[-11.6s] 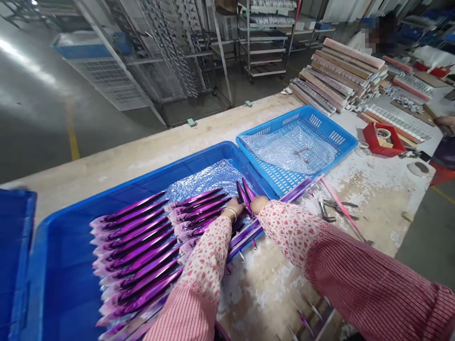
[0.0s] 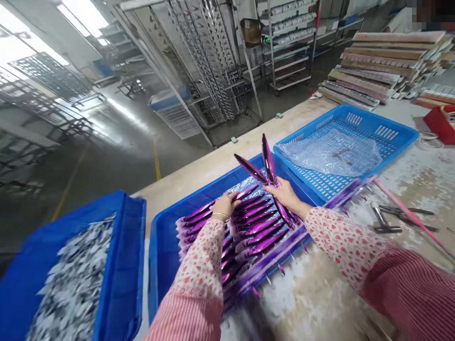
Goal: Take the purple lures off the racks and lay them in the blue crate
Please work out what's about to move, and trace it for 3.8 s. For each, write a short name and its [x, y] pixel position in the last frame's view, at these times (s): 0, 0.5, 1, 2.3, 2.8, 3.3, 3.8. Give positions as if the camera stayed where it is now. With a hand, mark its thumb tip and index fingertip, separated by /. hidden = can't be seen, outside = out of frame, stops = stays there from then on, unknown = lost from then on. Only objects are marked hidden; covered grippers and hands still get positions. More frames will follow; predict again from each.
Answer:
shiny purple lure: [268, 160] [249, 171] [254, 164] [243, 184] [239, 186] stops
shiny purple lure: [252, 170] [239, 183] [236, 179] [243, 193] stops
left hand: [239, 201]/[238, 193] [242, 196]/[240, 191] [234, 187]/[232, 176] [240, 188]/[241, 181] [240, 192]/[232, 184] [186, 328]/[176, 306] outside
right hand: [263, 187]/[264, 183] [254, 193]/[254, 191] [255, 187]/[255, 184] [256, 203]/[255, 201] [257, 205]/[256, 204] [275, 173]/[272, 171] outside

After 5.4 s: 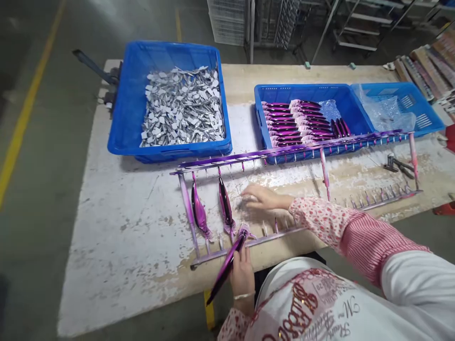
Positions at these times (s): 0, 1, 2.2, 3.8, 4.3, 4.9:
shiny purple lure: [227, 265] [240, 266] [218, 142] [218, 200] [199, 205] [208, 127]
shiny purple lure: [225, 203] [225, 203] [222, 200] [221, 271] [184, 231] [190, 137]
left hand: [237, 251]/[241, 243] [251, 251]/[241, 245] [231, 205]/[217, 198] [231, 251]/[227, 249] [204, 226]/[197, 216] [206, 219]/[197, 215]
right hand: [245, 205]/[240, 197] [252, 234]/[253, 236] [225, 174]/[231, 173] [231, 224]/[232, 221] [224, 235]/[220, 230] [206, 161]/[211, 160]

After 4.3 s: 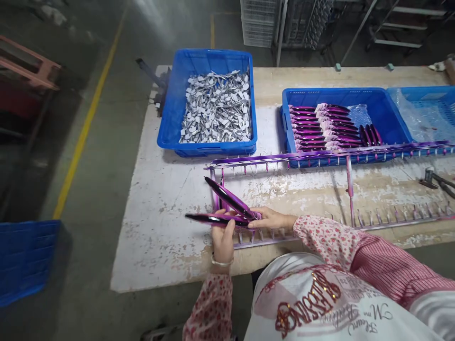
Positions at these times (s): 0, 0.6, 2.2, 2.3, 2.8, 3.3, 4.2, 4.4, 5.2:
shiny purple lure: [230, 199] [241, 128] [229, 138] [228, 141] [229, 137] [276, 175] [342, 206] [365, 201] outside
shiny purple lure: [215, 220] [226, 138] [222, 149] [222, 152] [220, 147] [258, 183] [312, 206] [328, 194] [435, 152]
shiny purple lure: [222, 204] [224, 203] hidden [222, 203] [206, 233] hidden hidden [325, 217] [431, 113]
right hand: [249, 229]/[243, 223] [234, 158]/[239, 158] [235, 166]/[238, 160] [236, 167]/[238, 161] [237, 165]/[236, 156] [274, 207]/[274, 201] [342, 238]/[333, 228] [362, 230]/[344, 220] outside/[451, 168]

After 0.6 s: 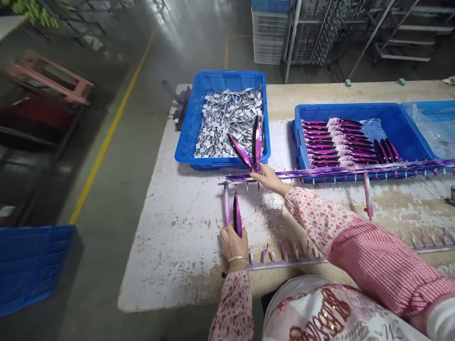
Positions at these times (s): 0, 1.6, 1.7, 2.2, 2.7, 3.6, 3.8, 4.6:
shiny purple lure: [257, 144] [244, 153] [243, 155] [245, 152] [292, 192] [364, 227] [391, 224] outside
shiny purple lure: [241, 152] [235, 163] [235, 165] [235, 161] [272, 198] [329, 224] [348, 213] outside
shiny purple lure: [237, 218] hidden [235, 217] [219, 250] hidden hidden [349, 242] outside
right hand: [250, 173]/[254, 173] [249, 180]/[251, 174] [249, 181]/[251, 175] [252, 179]/[250, 170] [290, 226]/[289, 218] [367, 266]/[355, 252] [392, 259]/[368, 244] outside

